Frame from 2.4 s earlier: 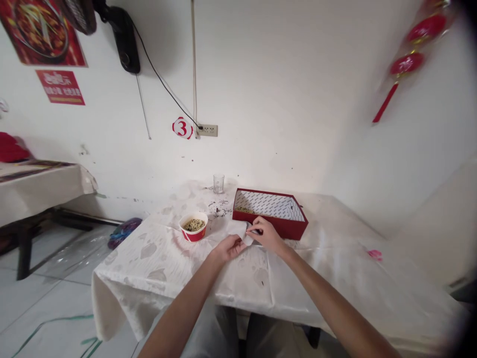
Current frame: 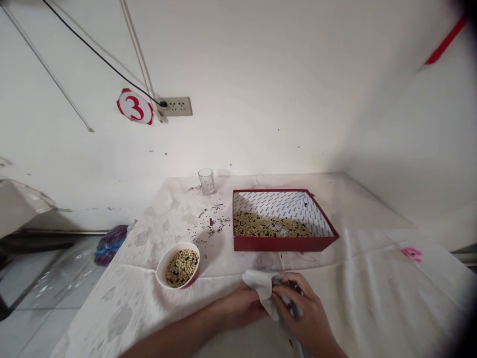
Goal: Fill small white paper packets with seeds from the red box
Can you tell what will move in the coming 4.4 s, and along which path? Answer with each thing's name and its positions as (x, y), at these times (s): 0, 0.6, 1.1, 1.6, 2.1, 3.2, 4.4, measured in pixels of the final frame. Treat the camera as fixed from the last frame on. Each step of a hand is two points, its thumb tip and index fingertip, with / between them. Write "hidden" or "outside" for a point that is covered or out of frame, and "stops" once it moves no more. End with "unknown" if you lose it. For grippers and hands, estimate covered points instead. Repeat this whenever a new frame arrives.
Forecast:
white paper packet: (262, 288) (264, 292) (262, 294) (261, 290) (255, 293) (252, 279) (256, 272)
left hand: (274, 295)/(280, 288) (270, 303)/(278, 299) (271, 308)/(277, 297) (271, 304)/(277, 297) (263, 316)/(269, 305) (262, 287)/(266, 285) (248, 255)/(257, 256)
right hand: (277, 295)/(273, 290) (279, 307)/(275, 301) (279, 309)/(275, 301) (279, 307)/(271, 296) (275, 312)/(268, 303) (270, 290)/(266, 282) (200, 272)/(201, 273)

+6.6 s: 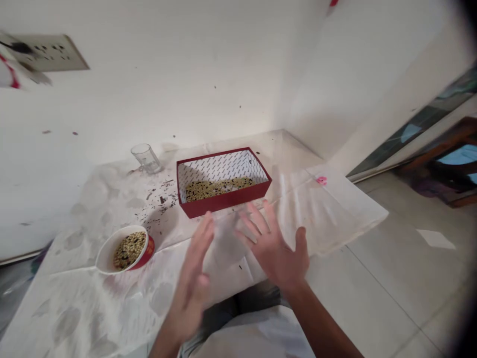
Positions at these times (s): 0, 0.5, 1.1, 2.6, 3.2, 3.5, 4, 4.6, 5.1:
left hand: (214, 279)/(215, 227) (262, 352)/(277, 287) (225, 312)/(241, 276) (186, 284)/(185, 280) (187, 276)/(190, 284) (202, 277)/(184, 256) (198, 282)/(197, 271) (223, 293)/(190, 245) (206, 284)/(193, 257)
right hand: (303, 225)/(263, 199) (280, 292)/(208, 309) (262, 314)/(236, 260) (280, 242)/(282, 240) (283, 233)/(297, 253) (267, 242)/(276, 217) (279, 237)/(284, 249) (261, 251)/(268, 215) (270, 242)/(271, 225)

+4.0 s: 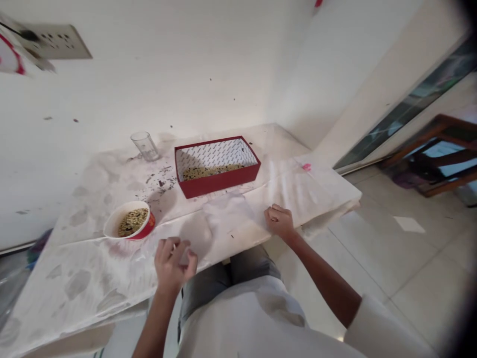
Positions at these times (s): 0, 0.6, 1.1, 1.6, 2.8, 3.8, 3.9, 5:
white paper packet: (227, 214) (227, 214) (227, 214) (227, 214) (217, 210) (216, 215) (212, 215) (204, 205)
left hand: (197, 246)/(196, 237) (219, 254)/(190, 214) (204, 247)/(193, 226) (210, 241)/(192, 216) (204, 218)/(202, 216) (209, 217)/(207, 219) (202, 212)/(203, 213) (185, 211)/(194, 201)
right hand: (268, 211)/(272, 222) (252, 223)/(258, 192) (260, 215)/(261, 202) (257, 213)/(262, 194) (211, 176)/(206, 175) (205, 179)/(203, 173) (202, 178)/(202, 173) (201, 177)/(197, 173)

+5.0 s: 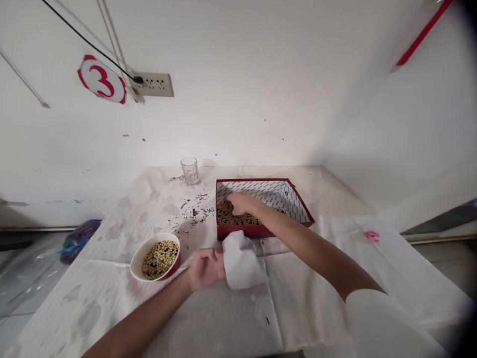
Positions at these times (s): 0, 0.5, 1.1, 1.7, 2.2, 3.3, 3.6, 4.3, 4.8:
white paper packet: (241, 262) (238, 262) (238, 261) (226, 260) hidden (224, 258) (222, 261) (225, 265) (229, 264)
left hand: (216, 261)/(229, 250) (219, 247)/(228, 253) (230, 260)/(238, 257) (230, 254)/(232, 250) unknown
right hand: (235, 213)/(231, 206) (234, 214)/(235, 208) (236, 211)/(235, 207) (234, 204)/(232, 202) (245, 254)/(239, 254) (224, 280)/(225, 243) (220, 287)/(221, 241) (250, 263)/(235, 237) (247, 254)/(234, 240)

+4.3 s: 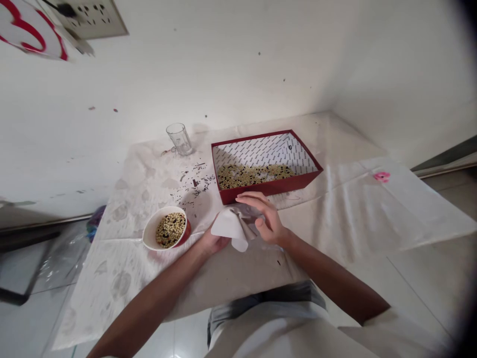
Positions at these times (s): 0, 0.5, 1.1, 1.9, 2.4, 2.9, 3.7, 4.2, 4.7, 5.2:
white paper packet: (233, 227) (236, 226) (237, 222) (238, 224) (234, 229) (235, 232) (236, 225) (241, 227) (244, 228) (243, 219)
left hand: (232, 209)/(235, 209) (237, 215)/(236, 213) (242, 217)/(241, 213) (240, 219)/(238, 214) (240, 222)/(237, 215) (240, 226)/(235, 212) (238, 232)/(237, 218) unknown
right hand: (257, 222)/(238, 199) (252, 214)/(237, 203) (245, 209)/(238, 205) (252, 203)/(245, 206) (250, 206)/(245, 212) (278, 224)/(271, 222) unknown

